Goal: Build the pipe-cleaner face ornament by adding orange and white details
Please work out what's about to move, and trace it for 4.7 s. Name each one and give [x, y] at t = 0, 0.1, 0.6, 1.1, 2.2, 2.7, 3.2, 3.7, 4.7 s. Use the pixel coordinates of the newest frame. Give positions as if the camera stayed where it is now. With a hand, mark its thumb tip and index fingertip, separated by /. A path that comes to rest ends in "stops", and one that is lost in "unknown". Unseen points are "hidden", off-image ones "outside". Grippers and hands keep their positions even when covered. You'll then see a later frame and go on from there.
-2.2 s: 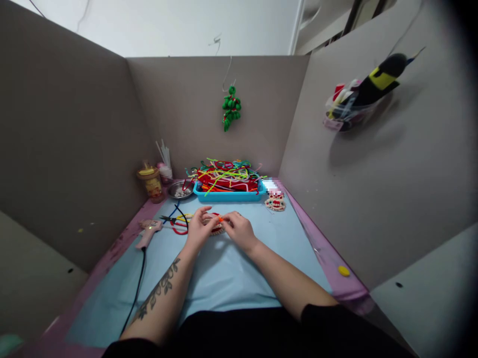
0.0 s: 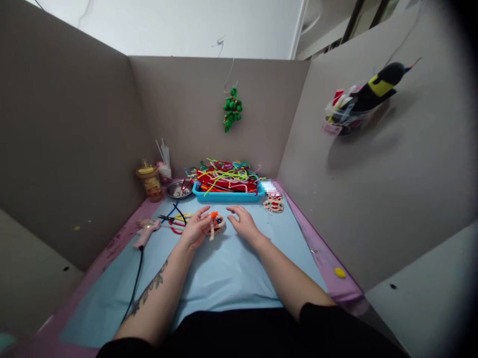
left hand: [214, 216]/[210, 207] [218, 220]/[214, 209] [217, 219]/[212, 208] [219, 222]/[214, 211] [223, 224]/[222, 218] [221, 219]/[218, 216] [222, 222]/[221, 217] [222, 221]/[221, 216] [228, 224]/[224, 219]
right hand: [229, 217]/[225, 211] [224, 217]/[220, 210] [217, 225]/[220, 223] [217, 227]/[220, 225] [224, 224]/[223, 217] [224, 217]/[229, 210] [225, 217]/[226, 221] stops

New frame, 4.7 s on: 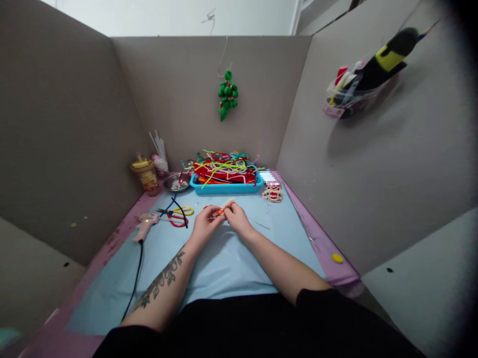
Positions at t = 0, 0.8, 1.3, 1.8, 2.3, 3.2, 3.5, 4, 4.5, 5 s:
right hand: [225, 210]/[224, 210] [225, 207]/[226, 211] [223, 208]/[224, 212] [223, 208]/[222, 210] [223, 210]/[222, 210] [220, 210]/[222, 211] [223, 206]/[225, 210] [220, 209]/[224, 208] [221, 209]/[221, 201] [224, 207]/[223, 206]

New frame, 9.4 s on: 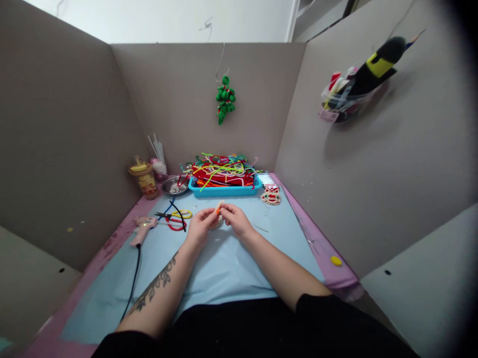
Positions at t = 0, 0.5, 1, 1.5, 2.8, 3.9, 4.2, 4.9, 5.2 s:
left hand: [218, 213]/[217, 211] [219, 213]/[216, 212] [220, 215]/[221, 215] [220, 216]/[221, 217] [217, 216]/[217, 212] [221, 218]/[222, 223] [218, 217]/[220, 218] [215, 214]/[217, 213] [214, 217]/[217, 213]
right hand: [219, 210]/[218, 211] [222, 212]/[220, 214] [220, 210]/[218, 210] [219, 213]/[218, 213] [220, 217]/[219, 210] [219, 218]/[217, 213] [219, 218]/[216, 213] [222, 213]/[221, 212] [216, 214]/[221, 221]

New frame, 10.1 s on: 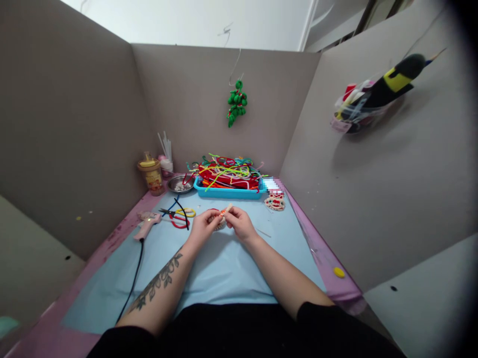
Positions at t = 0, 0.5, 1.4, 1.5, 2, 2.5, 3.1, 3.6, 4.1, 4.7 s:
left hand: [223, 217]/[222, 216] [224, 218]/[224, 219] [224, 217]/[222, 219] [224, 217]/[223, 219] [225, 218]/[224, 222] [225, 217]/[223, 220] [216, 211]/[215, 209] [217, 213]/[215, 209] [210, 221]/[210, 219] [207, 227]/[203, 226]
right hand: [224, 213]/[223, 216] [225, 215]/[227, 218] [225, 212]/[227, 217] [225, 211]/[227, 218] [226, 211]/[226, 218] [224, 214]/[224, 217] [227, 212]/[228, 209] [227, 211]/[228, 209] [224, 218]/[222, 220] [224, 224]/[224, 226]

